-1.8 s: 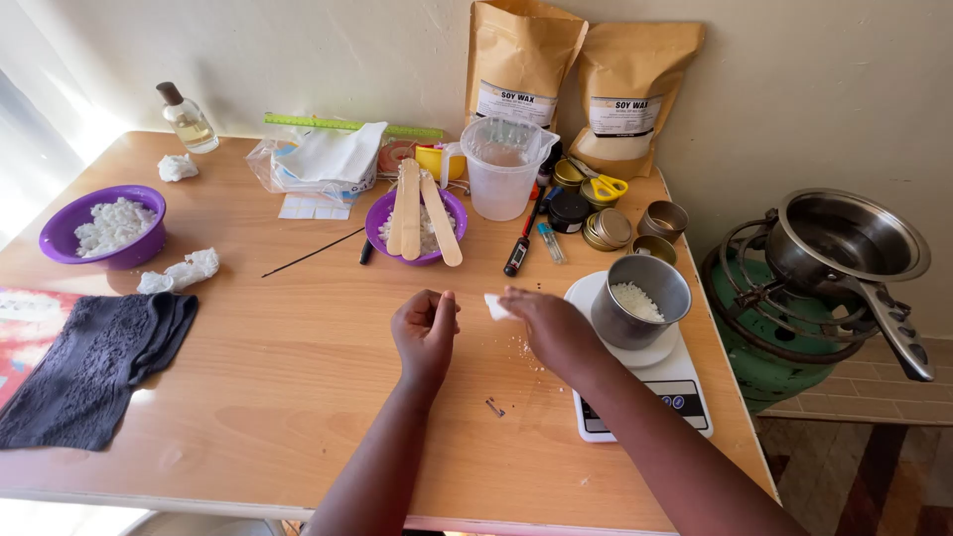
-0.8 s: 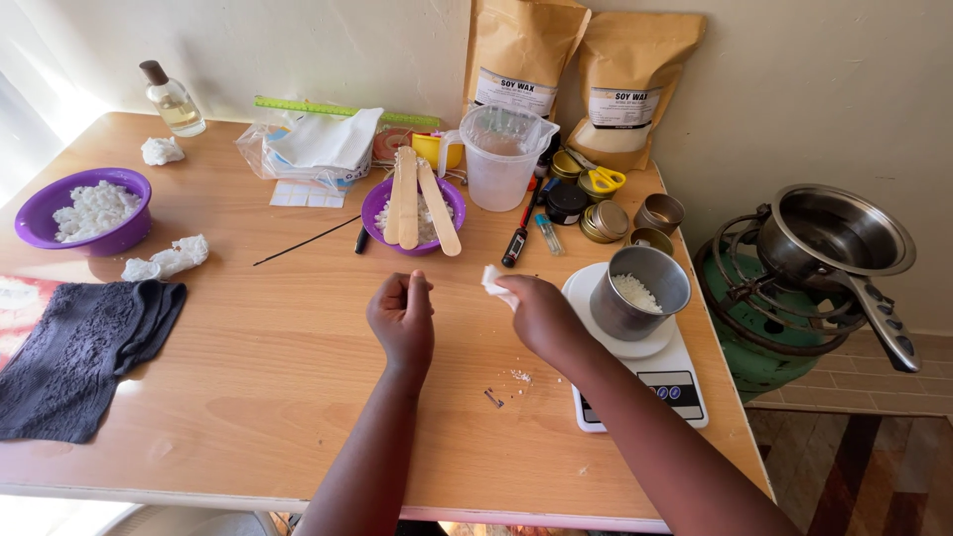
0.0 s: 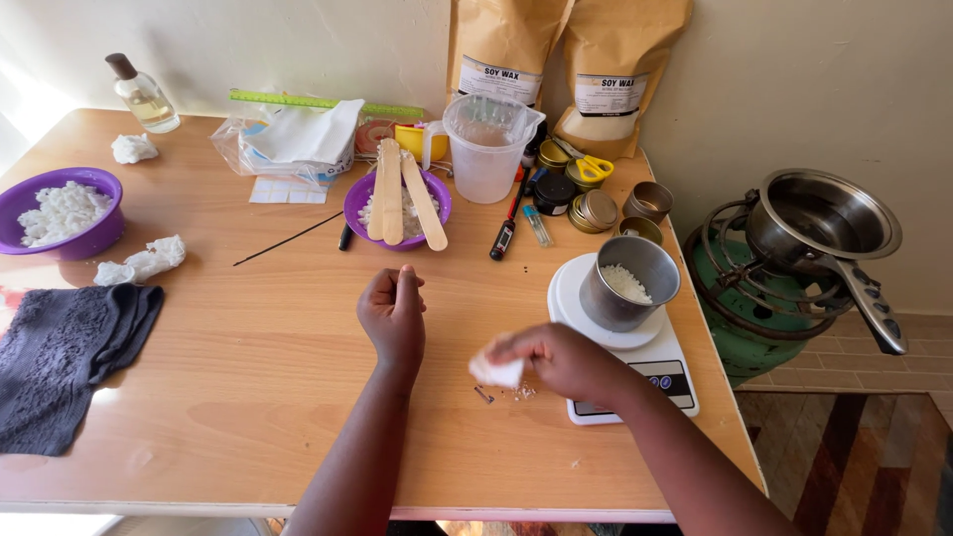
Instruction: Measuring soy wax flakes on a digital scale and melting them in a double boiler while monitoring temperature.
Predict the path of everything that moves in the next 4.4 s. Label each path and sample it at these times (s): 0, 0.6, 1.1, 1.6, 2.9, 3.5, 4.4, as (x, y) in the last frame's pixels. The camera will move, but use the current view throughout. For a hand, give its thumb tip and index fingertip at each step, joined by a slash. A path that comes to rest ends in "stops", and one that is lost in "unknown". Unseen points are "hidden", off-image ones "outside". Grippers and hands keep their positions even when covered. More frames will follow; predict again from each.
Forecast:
white paper tissue: (496, 366) (524, 374) (502, 402) (488, 392) (492, 345) (497, 349) (513, 425)
left hand: (409, 271)/(424, 287) (414, 269)/(427, 291) (412, 269)/(425, 291) (415, 267)/(427, 291) (450, 278)/(452, 300) (480, 357)/(485, 339) (501, 330)/(488, 336)
right hand: (531, 361)/(487, 364) (517, 428)/(517, 373) (548, 432)/(491, 406) (508, 390)/(492, 388) (510, 353)/(494, 345) (507, 356)/(495, 341) (537, 418)/(501, 424)

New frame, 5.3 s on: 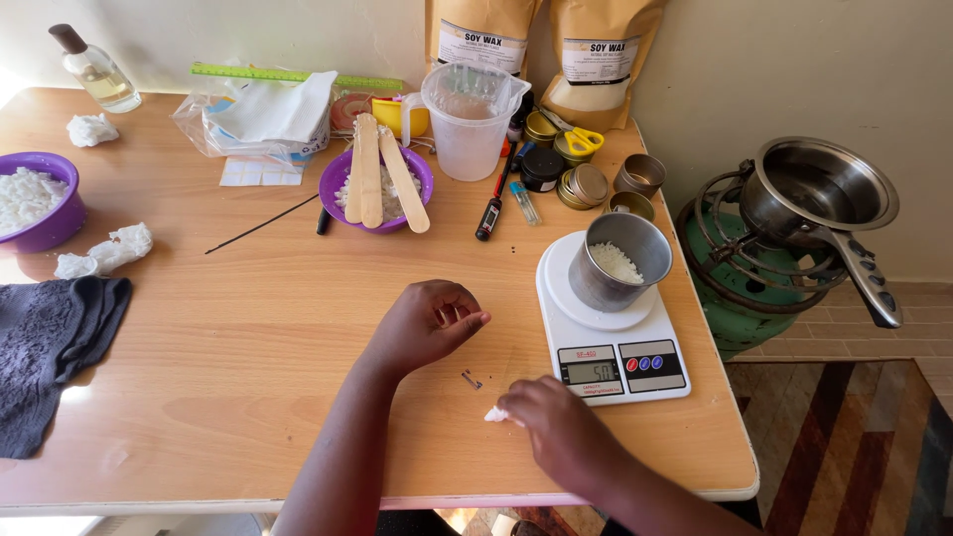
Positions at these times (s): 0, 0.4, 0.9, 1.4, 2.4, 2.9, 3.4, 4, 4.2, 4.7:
white paper tissue: (497, 414) (484, 406) (493, 435) (437, 449) (217, 298) (140, 213) (125, 228) stops
left hand: (489, 316)/(475, 325) (485, 311)/(472, 320) (454, 346)/(447, 370) (464, 450)/(447, 448) (206, 309)/(218, 315) (160, 221)/(140, 222) (168, 252)/(180, 247) (536, 285)/(539, 270) (538, 248)/(532, 242) (540, 254)/(548, 249)
right hand: (527, 415)/(500, 407) (513, 400)/(476, 405) (498, 448)/(499, 443) (459, 439)/(433, 441) (451, 478)/(422, 469) unknown

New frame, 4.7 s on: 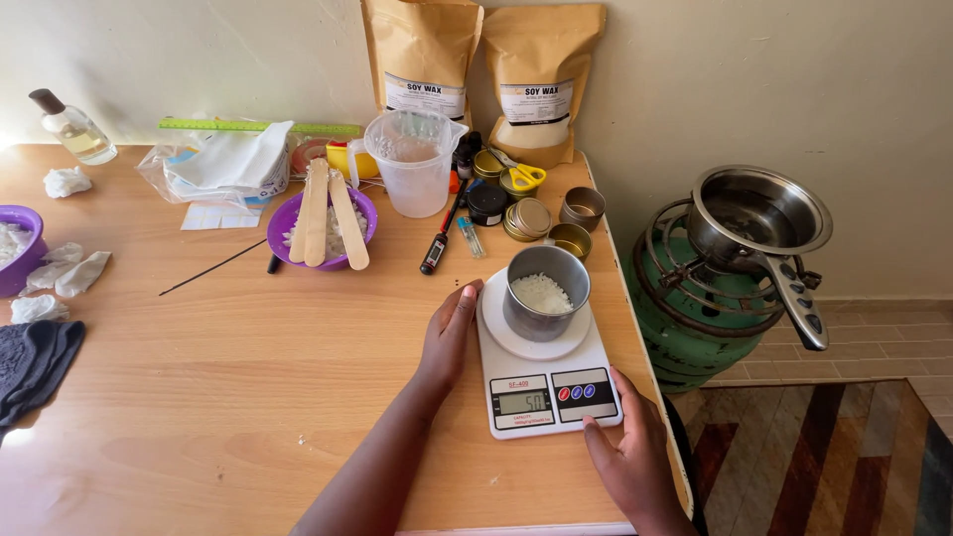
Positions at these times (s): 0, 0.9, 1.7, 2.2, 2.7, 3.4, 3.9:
white digital scale: (546, 357) (430, 364) stops
steel saucepan: (759, 217) (759, 217) (759, 217) (759, 217) (759, 217) (759, 217) (779, 216)
left hand: (468, 290)/(484, 284) (350, 275)/(384, 287) (405, 412)/(369, 380) (386, 432)/(368, 383) (386, 410)/(342, 380) (525, 453)/(506, 416) (775, 357)/(753, 378)
right hand: (590, 422)/(613, 368) (475, 457)/(496, 387) (475, 468)/(490, 402) (468, 473)/(493, 396) (471, 462)/(491, 393) (696, 387)/(688, 364) (817, 302)/(774, 298)

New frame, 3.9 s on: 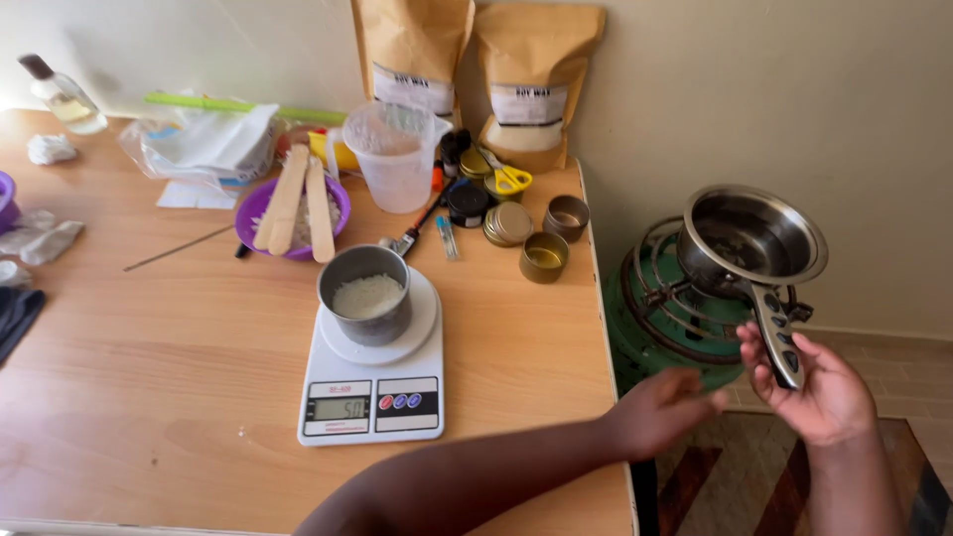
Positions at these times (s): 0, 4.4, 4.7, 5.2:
metal cup of wax flakes: (366, 293) (372, 275) (493, 310) (504, 342)
steel saucepan: (750, 243) hidden (499, 373) (499, 373)
left hand: (726, 394)/(707, 411) (404, 319)/(322, 240) (498, 375)/(468, 266) (506, 403)/(487, 285)

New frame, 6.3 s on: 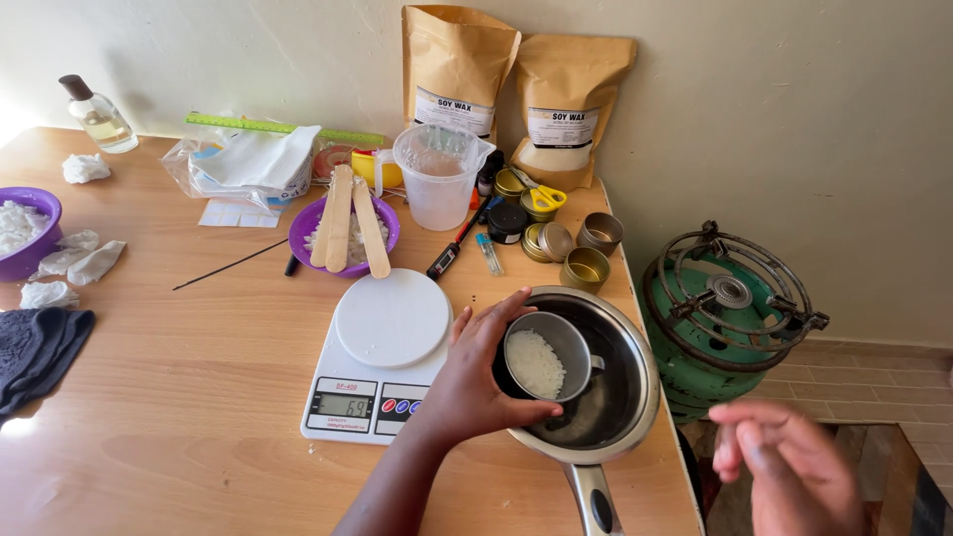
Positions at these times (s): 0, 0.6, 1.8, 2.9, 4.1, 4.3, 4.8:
metal cup of wax flakes: (545, 357) (533, 372) (544, 367) (559, 359) (553, 358) stops
wooden stirring stick: (371, 228) (364, 229) (474, 163) (713, 402) (605, 387) (615, 373) (609, 385)
left hand: (558, 417)/(526, 291) (558, 422)/(501, 300) (562, 429)/(515, 299) (553, 413)/(555, 305) (545, 412)/(550, 304) stops
right hand: (745, 438)/(719, 422) (387, 254)/(398, 258) (526, 245)/(525, 242) (795, 447)/(781, 420) (637, 411)/(640, 402) (646, 404)/(648, 394) (638, 414)/(640, 408)

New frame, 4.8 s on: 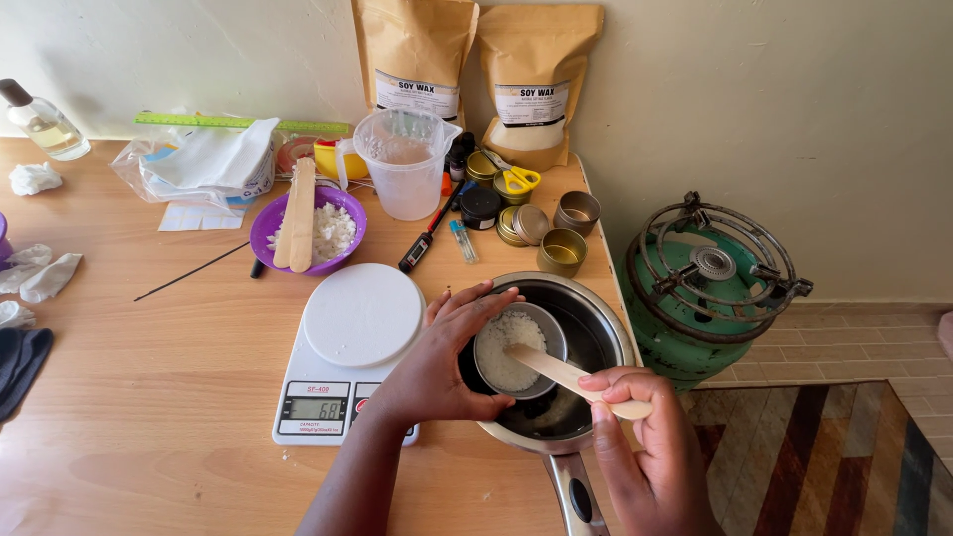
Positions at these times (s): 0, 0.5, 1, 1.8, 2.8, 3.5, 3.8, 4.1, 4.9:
metal cup of wax flakes: (520, 350) (520, 352) (520, 352) (519, 352) (522, 357) (513, 357) (505, 367) (508, 365) (524, 359)
wooden stirring stick: (578, 380) (571, 386) (587, 380) (591, 364) (574, 360) (538, 351) stops
black and red digital thermometer: (424, 240) (424, 240) (424, 240) (424, 240) (424, 240) (424, 240) (409, 221) (388, 196) (674, 349)
left hand: (510, 406)/(518, 295) (511, 410)/(517, 297) (511, 408)/(515, 294) (510, 408)/(514, 297) (512, 410)/(515, 299) (507, 417)/(505, 309) (505, 418)/(497, 319) (503, 419)/(500, 308) (516, 420)/(512, 305)
right hand: (604, 411)/(605, 405) (598, 412)/(597, 403) (620, 398)/(622, 387) (618, 396)/(621, 382) (621, 353)/(607, 338) (427, 247)/(423, 247) (412, 256)/(408, 263) (390, 210)/(378, 201) (693, 282)/(647, 266)

